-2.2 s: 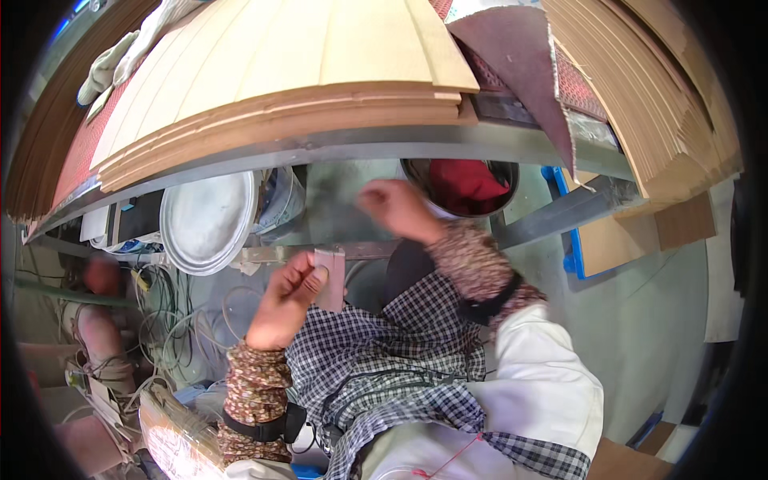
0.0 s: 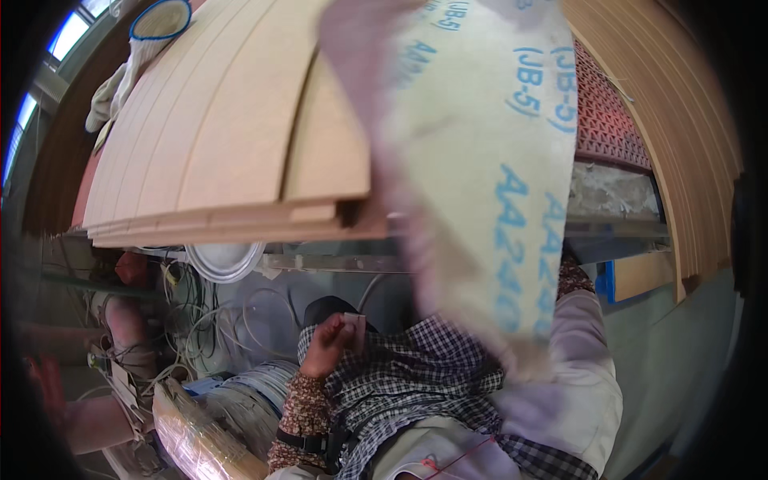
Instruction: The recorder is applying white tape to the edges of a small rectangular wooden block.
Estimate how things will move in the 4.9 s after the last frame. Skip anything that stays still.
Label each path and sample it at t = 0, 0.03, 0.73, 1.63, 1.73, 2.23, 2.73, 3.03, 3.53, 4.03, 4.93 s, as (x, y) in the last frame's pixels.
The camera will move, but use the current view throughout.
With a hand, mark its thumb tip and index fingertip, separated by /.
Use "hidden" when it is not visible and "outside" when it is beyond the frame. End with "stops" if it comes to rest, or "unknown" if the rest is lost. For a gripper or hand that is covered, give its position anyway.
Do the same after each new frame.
small sandpaper-wrapped block: (354, 332) (356, 332) (385, 328) (373, 333) (375, 334) (399, 334) (413, 309) (321, 344) (173, 475) outside (199, 392)
roll of white tape: hidden hidden (473, 177) (380, 303) (382, 306) (387, 298) (330, 296) (282, 292) (164, 420) (158, 451) (195, 337)
red cloth: (491, 204) (491, 204) (491, 204) (483, 205) (481, 200) (430, 195) (430, 195) (430, 195) (430, 195) (430, 195) hidden
bucket stool with taped cushion: (206, 432) (206, 432) (206, 432) (206, 432) (206, 432) (206, 432) (206, 432) (206, 432) (206, 447) outside hidden
left hand: (349, 322)/(358, 331) (351, 323)/(359, 329) (381, 323)/(387, 327) (365, 325)/(382, 321) (371, 330)/(387, 323) (398, 331)/(408, 324) (412, 308)/(416, 295) (316, 353)/(324, 333) outside/(171, 464) outside (191, 388)/(204, 372)

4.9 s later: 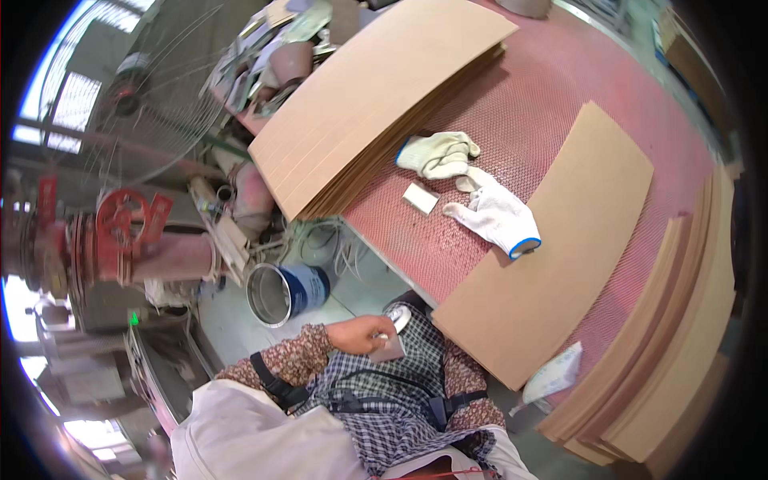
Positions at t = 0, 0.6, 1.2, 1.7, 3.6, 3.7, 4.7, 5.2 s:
small sandpaper-wrapped block: (386, 348) (349, 346) (362, 366) (363, 383) (326, 310) (324, 309) (344, 293) (359, 282)
roll of white tape: (398, 319) (368, 327) (387, 353) (385, 368) hidden hidden hidden (364, 258)
torn sandpaper sheet: (553, 373) (553, 373) (553, 373) (553, 373) (553, 373) (553, 373) (553, 373) (602, 301)
left hand: (384, 345)/(393, 338) (350, 345)/(352, 345) (364, 367)/(364, 366) (366, 384)/(366, 380) (323, 303)/(323, 302) (322, 304)/(323, 303) (359, 254)/(360, 252) (358, 278)/(357, 279)
right hand: (451, 314)/(451, 315) (446, 271)/(445, 272) (509, 322)/(508, 318) (539, 317)/(535, 313) (461, 426)/(454, 428) (459, 428)/(452, 430) (525, 421)/(509, 416) (577, 351)/(579, 349)

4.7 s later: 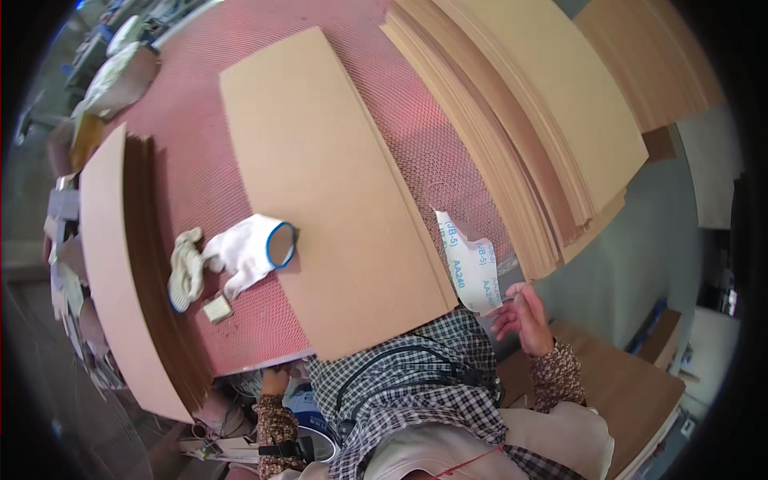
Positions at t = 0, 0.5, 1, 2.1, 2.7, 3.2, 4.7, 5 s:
small sandpaper-wrapped block: (315, 394) (301, 383) (358, 420) (350, 421) (351, 396) (346, 416) (349, 416) (344, 427)
roll of white tape: hidden (279, 369) (349, 399) (362, 386) (379, 371) (357, 379) (364, 386) (364, 390)
torn sandpaper sheet: (470, 264) (447, 185) (442, 158) stops
left hand: (287, 362)/(287, 359) (296, 382)/(298, 383) (350, 422)/(357, 404) (343, 421)/(353, 408) (348, 396)/(355, 385) (338, 413)/(350, 410) (345, 415)/(355, 413) (338, 426)/(350, 421)
right hand: (518, 287)/(505, 299) (461, 205)/(461, 201) (430, 333)/(426, 322) (389, 372)/(376, 352) (386, 356)/(373, 348) (387, 394)/(375, 387) (390, 384)/(376, 374) (394, 379)/(383, 372)

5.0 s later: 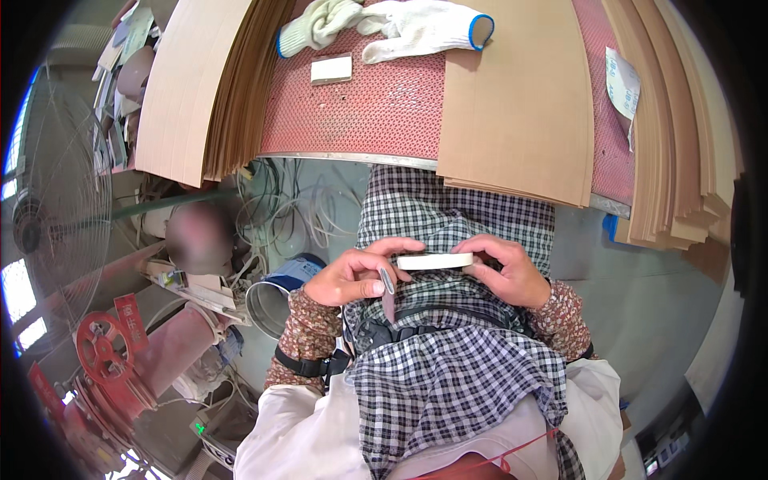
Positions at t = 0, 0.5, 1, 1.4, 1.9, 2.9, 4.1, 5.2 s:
small sandpaper-wrapped block: (388, 295) (393, 295) (403, 298) (401, 291) (435, 284) (441, 276) (449, 275) (433, 261)
roll of white tape: (434, 260) (437, 250) (432, 249) (423, 237) (424, 230) (429, 218) (426, 219) (440, 229)
left hand: (384, 289)/(396, 291) (389, 291)/(406, 289) (400, 291)/(414, 294) (396, 279)/(412, 284) (430, 286)/(439, 276) (429, 272)/(446, 261) (442, 281)/(453, 269) (419, 247)/(444, 244)
right hand: (467, 268)/(460, 253) (464, 246)/(452, 234) (450, 248)/(446, 224) (449, 277)/(447, 263) (444, 262)/(448, 249) (453, 245)/(452, 242) (456, 243)/(454, 244) (470, 261)/(471, 263)

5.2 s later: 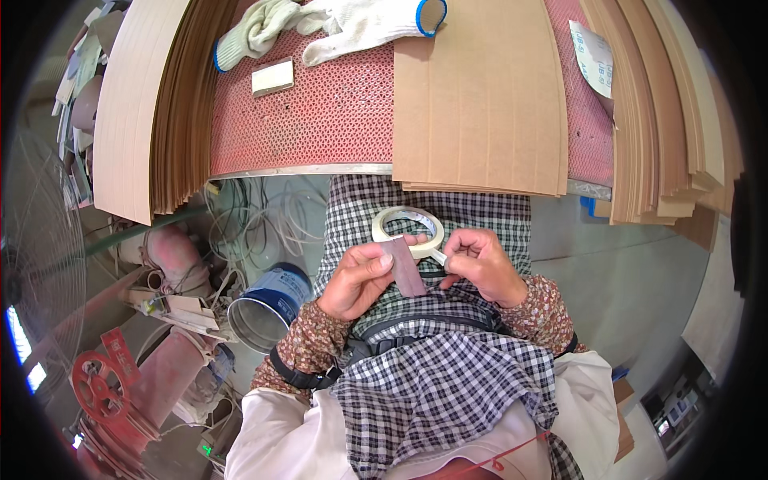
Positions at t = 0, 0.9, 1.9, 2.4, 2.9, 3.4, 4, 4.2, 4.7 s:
small sandpaper-wrapped block: (403, 266) (395, 271) (357, 228) (355, 221) (358, 224) (370, 226) (370, 228) (370, 234) (391, 229)
roll of white tape: (407, 232) (399, 234) (394, 245) (394, 242) (410, 246) (412, 245) (414, 241) (408, 242) (421, 243)
left hand: (386, 254)/(414, 246) (384, 259)/(405, 252) (342, 225)/(357, 227) (348, 221)/(354, 221) (350, 224)/(356, 219) (375, 238)/(366, 220) (374, 240)/(367, 223) (376, 245)/(369, 227) (394, 240)/(386, 222)
right hand: (443, 261)/(444, 263) (426, 269)/(422, 262) (404, 281)/(397, 275) (391, 258)/(384, 250) (420, 264)/(411, 240) (414, 265)/(408, 255) (413, 270)/(411, 265) (416, 264)/(414, 259) (419, 254)/(418, 245)

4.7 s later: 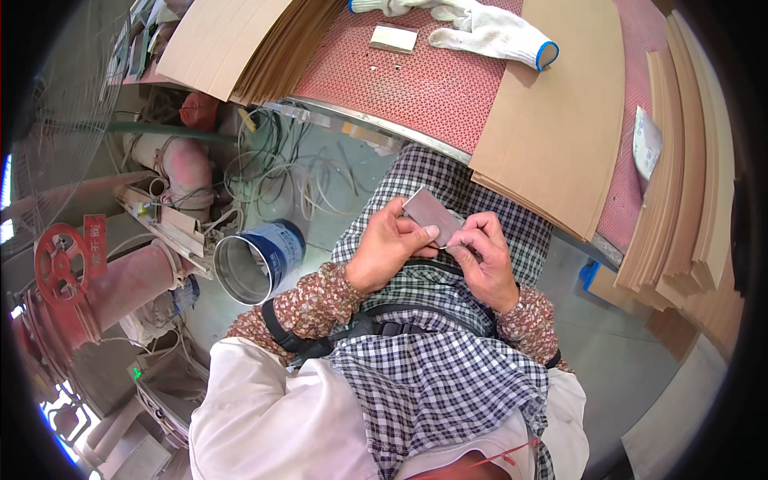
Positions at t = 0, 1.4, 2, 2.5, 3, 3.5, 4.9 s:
right hand: (450, 249)/(453, 241) (450, 235)/(452, 231) (447, 236)/(448, 231) (446, 236)/(447, 230) (446, 237)/(456, 225) (443, 241)/(450, 224) (439, 242)/(448, 237)

